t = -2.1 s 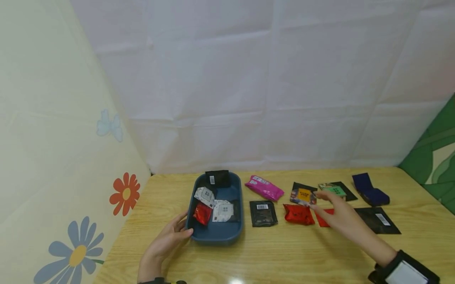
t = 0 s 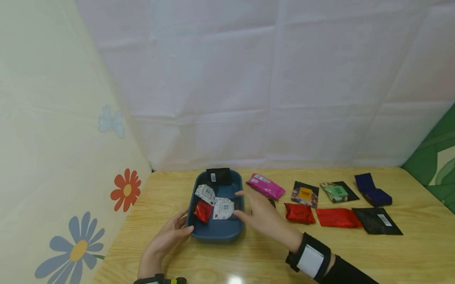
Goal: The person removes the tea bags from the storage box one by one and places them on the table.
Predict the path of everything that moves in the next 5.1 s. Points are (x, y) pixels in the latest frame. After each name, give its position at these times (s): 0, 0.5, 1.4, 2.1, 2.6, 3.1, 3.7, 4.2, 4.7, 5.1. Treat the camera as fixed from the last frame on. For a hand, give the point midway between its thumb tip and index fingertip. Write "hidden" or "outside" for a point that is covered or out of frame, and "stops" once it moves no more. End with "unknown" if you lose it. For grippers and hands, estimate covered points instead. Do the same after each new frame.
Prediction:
white and black tea bag: (226, 209) (226, 209) (226, 209) (220, 210) (220, 210) (220, 207) (222, 202) (228, 197) (233, 196) (247, 205)
right hand: (244, 203) (230, 210) (229, 211) (235, 214) (234, 213) (232, 210) (231, 204) (236, 201) (242, 200) (256, 208)

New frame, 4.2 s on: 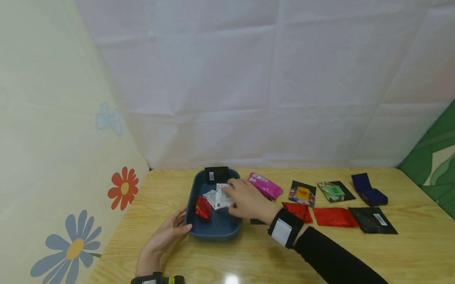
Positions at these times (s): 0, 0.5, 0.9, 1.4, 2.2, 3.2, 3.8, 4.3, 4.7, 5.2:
white and black tea bag: (226, 196) (231, 195) (245, 204) (264, 215) (267, 243) (268, 249) (264, 253) stops
right hand: (234, 200) (240, 199) (254, 207) (273, 217) (272, 247) (270, 252) (269, 241) (249, 226) (232, 224) (216, 224)

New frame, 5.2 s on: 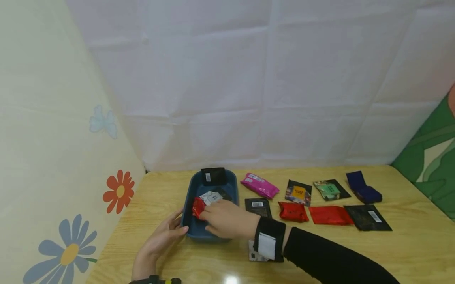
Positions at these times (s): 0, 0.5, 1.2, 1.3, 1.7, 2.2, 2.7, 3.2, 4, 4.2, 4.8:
red foil tea bag: (198, 207) (198, 207) (194, 207) (194, 207) (194, 207) (194, 207) (193, 207) (200, 206) (247, 219) (259, 223) (278, 234)
right hand: (213, 225) (210, 223) (208, 222) (207, 220) (204, 221) (204, 217) (207, 211) (213, 209) (264, 227) (275, 234) (290, 257)

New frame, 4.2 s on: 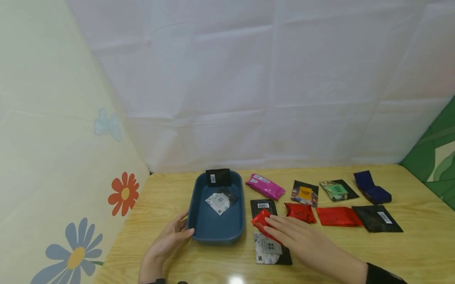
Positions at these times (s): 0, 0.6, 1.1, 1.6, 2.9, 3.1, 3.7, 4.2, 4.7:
red foil tea bag: (267, 226) (288, 237) (301, 243) (307, 245) (307, 244) (317, 252) stops
right hand: (283, 236) (299, 260) (311, 266) (314, 260) (306, 261) (300, 258) (280, 242) (251, 213) (232, 205)

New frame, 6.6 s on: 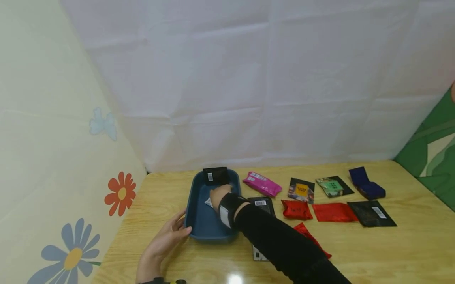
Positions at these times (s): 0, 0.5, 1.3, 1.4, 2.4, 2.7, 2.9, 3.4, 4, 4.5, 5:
white and black tea bag: (210, 202) (210, 199) hidden hidden (224, 191) (243, 200) (260, 205) (299, 214) (331, 221) (340, 237) (347, 246)
right hand: (225, 203) (223, 202) (226, 204) (228, 204) (240, 192) (258, 197) (276, 199) (309, 208) (340, 215) (344, 240) (350, 260)

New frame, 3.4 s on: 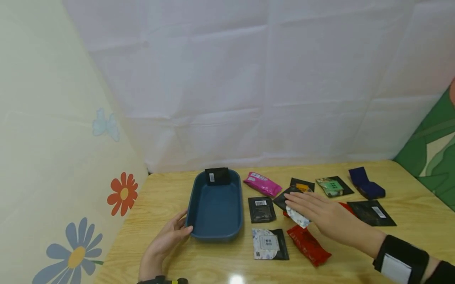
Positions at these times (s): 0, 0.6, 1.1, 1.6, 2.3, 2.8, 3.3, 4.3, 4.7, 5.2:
white and black tea bag: (293, 207) (325, 215) (334, 233) (343, 241) (341, 245) (339, 235) stops
right hand: (309, 207) (339, 215) (344, 239) (350, 259) (345, 254) (342, 248) (340, 244) (293, 231) (276, 221) (259, 203)

